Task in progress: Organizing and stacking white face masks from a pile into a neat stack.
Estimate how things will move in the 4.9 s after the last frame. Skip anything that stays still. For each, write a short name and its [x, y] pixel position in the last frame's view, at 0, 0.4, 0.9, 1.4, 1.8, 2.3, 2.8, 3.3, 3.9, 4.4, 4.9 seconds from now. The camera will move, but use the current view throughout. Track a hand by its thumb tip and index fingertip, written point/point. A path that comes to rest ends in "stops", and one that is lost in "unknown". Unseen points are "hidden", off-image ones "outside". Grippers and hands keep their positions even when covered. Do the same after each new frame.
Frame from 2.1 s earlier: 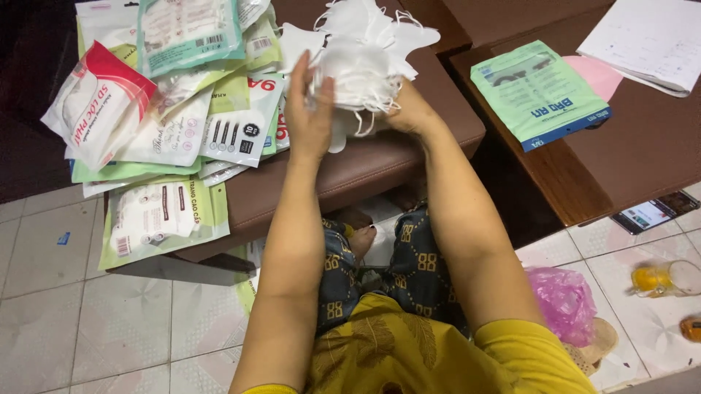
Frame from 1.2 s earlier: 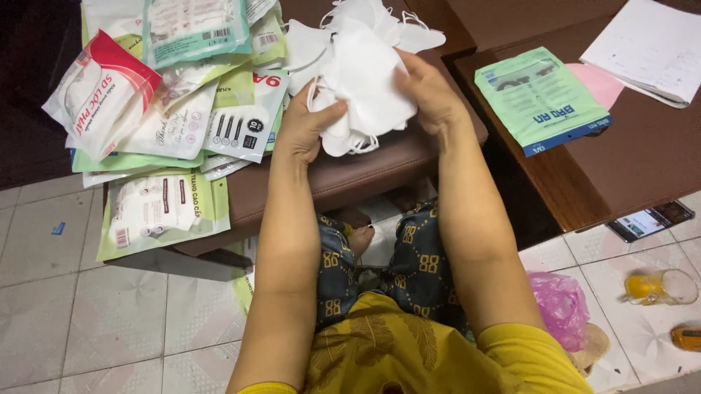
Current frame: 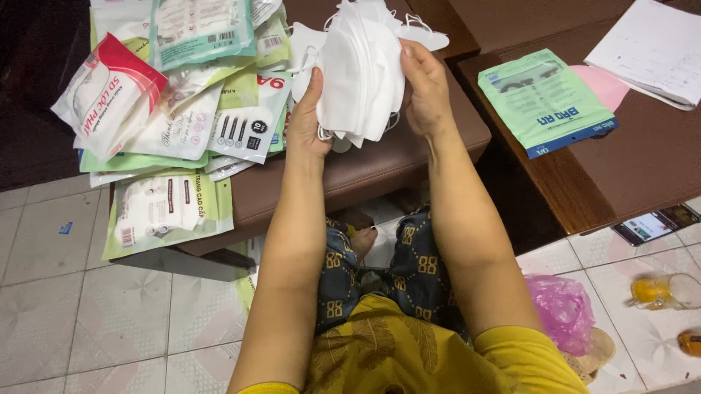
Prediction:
right hand: [405, 54]/[389, 40] [399, 65]/[384, 52] [391, 73]/[389, 35] [386, 84]/[386, 42] [378, 82]/[378, 54] [382, 86]/[384, 35] [388, 81]/[384, 35] [380, 79]/[378, 54] [383, 74]/[381, 51] [381, 77]/[384, 43] [381, 73]/[375, 58]

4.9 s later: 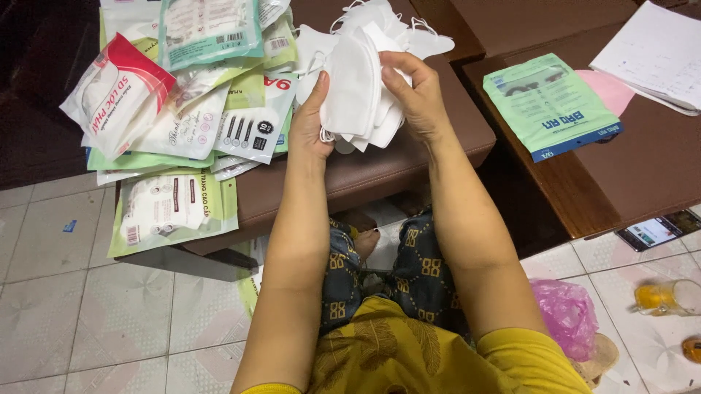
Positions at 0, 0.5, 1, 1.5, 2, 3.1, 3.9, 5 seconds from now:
stack of white face masks: [364, 84] [364, 86] [364, 86] [363, 88] [360, 90] [440, 71] [432, 58] [453, 78]
left hand: [322, 79]/[334, 78] [322, 79]/[333, 79] [322, 79]/[333, 80] [323, 79]/[334, 78] [331, 80]/[308, 76] [391, 102]/[387, 103] [443, 95]/[416, 78] [440, 124]/[425, 115]
right hand: [384, 74]/[378, 60] [390, 78]/[387, 42] [382, 77]/[379, 55] [386, 72]/[379, 52] [380, 95]/[395, 51] [438, 90]/[456, 83] [437, 95]/[457, 78] [453, 95]/[462, 84]

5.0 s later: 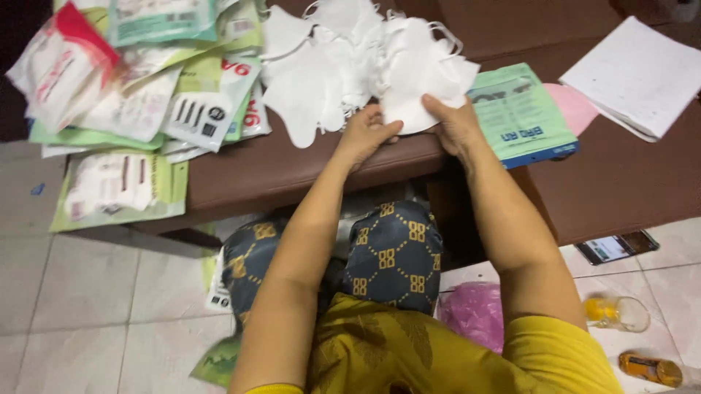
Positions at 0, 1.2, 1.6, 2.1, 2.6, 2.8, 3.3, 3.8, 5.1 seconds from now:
stack of white face masks: [422, 79] [347, 78] [317, 68] [280, 73] [275, 77] [267, 80] [254, 81] stops
left hand: [403, 126]/[391, 115] [290, 82]/[272, 63] [337, 121]/[297, 63] [273, 84]/[270, 76] [267, 91]/[274, 78] [253, 89]/[266, 81] [250, 86]/[260, 82] [239, 79]/[256, 81] [240, 79]/[255, 83]
right hand: [420, 97]/[434, 86] [358, 93]/[366, 82] [326, 95]/[332, 72] [267, 111]/[281, 75] [272, 119]/[282, 79] [280, 101]/[278, 49] [288, 97]/[256, 65] [262, 123]/[267, 81] [265, 118]/[246, 99]

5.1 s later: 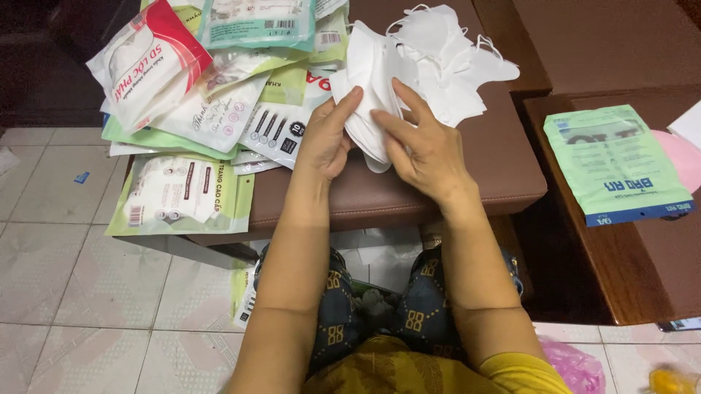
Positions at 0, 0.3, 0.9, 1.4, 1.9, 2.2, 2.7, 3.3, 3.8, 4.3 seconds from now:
left hand: [357, 90]/[365, 93] [357, 90]/[364, 92] [362, 95]/[368, 94] [379, 116]/[373, 100] [380, 122]/[374, 101] [380, 122]/[372, 100] [378, 121]/[370, 99] [379, 122]/[374, 102] [376, 119]/[375, 100] [376, 117]/[375, 93]
right hand: [389, 132]/[374, 112] [406, 119]/[393, 110] [414, 113]/[404, 87] [420, 106]/[420, 67] [381, 140]/[396, 97] [402, 121]/[396, 99] [392, 127]/[395, 92] [385, 135]/[398, 86] [381, 143]/[395, 90] [398, 128]/[398, 90]

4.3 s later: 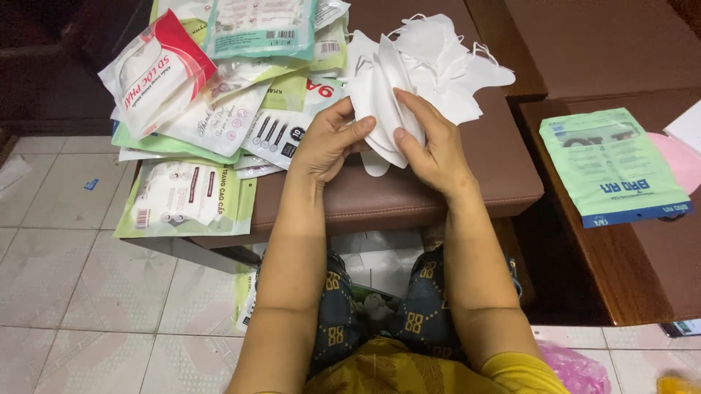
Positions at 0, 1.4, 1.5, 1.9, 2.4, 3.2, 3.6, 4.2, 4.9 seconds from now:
stack of white face masks: [383, 98] [396, 74] [380, 83] [384, 124] [384, 81] [390, 130] [385, 126] [355, 107] [356, 118]
white face mask: hidden hidden hidden hidden hidden hidden hidden [399, 106] [435, 74]
left hand: [376, 122]/[375, 99] [387, 108]/[367, 89] [369, 97]/[341, 79] [381, 137]/[354, 78] [366, 94]/[335, 68] [375, 120]/[365, 99] [363, 117]/[366, 103] [328, 97]/[325, 92] [336, 98]/[337, 90]
right hand: [397, 132]/[397, 96] [411, 108]/[438, 88] [391, 119]/[416, 91] [394, 144]/[412, 91] [403, 116]/[407, 96] [413, 129]/[424, 101] [431, 105]/[426, 88] [385, 131]/[386, 113] [450, 102]/[457, 88]

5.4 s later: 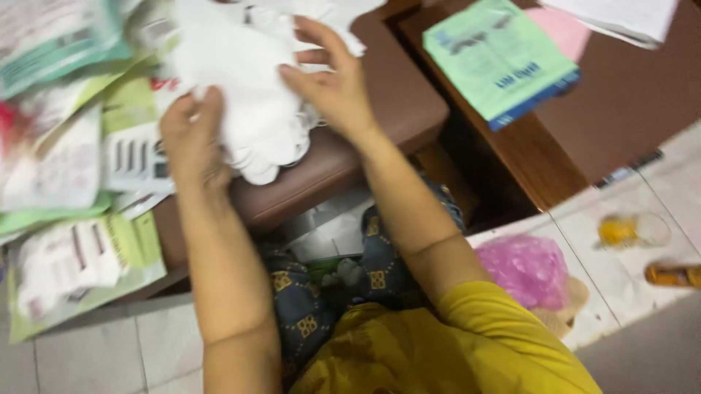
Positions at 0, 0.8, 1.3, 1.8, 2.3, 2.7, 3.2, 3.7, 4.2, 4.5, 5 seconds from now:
stack of white face masks: [243, 93] [231, 96] [218, 109] [141, 82] [161, 87] [192, 94] [193, 83] [187, 82] [206, 84] [199, 83] [230, 84]
white face mask: [235, 66] [227, 79] [282, 75] hidden hidden hidden hidden hidden hidden hidden hidden
white face mask: hidden hidden hidden [274, 76] [284, 59] [244, 66] [209, 69] hidden hidden hidden hidden
white face mask: hidden hidden hidden hidden hidden hidden [294, 51] [314, 13] [225, 64] [224, 62] hidden
white face mask: hidden hidden hidden hidden hidden hidden hidden [259, 52] [259, 52] [275, 52] [227, 76]
left hand: [213, 96]/[215, 92] [197, 91]/[206, 88] [145, 88]/[214, 91] [98, 95]/[116, 84] [117, 93]/[138, 84] [153, 84]/[192, 84] [168, 87]/[173, 82] [170, 87]/[173, 82] [188, 85]/[187, 80] [179, 86]/[180, 81] [208, 88]/[204, 83]
right hand: [285, 76]/[295, 24] [291, 106]/[263, 78] [318, 62]/[314, 50] [271, 99]/[281, 58] [304, 62]/[308, 34] [282, 67]/[285, 36] [293, 97]/[300, 50] [329, 28]/[329, 23] [267, 68]/[272, 76] [295, 48]/[298, 44] [266, 77]/[272, 40]

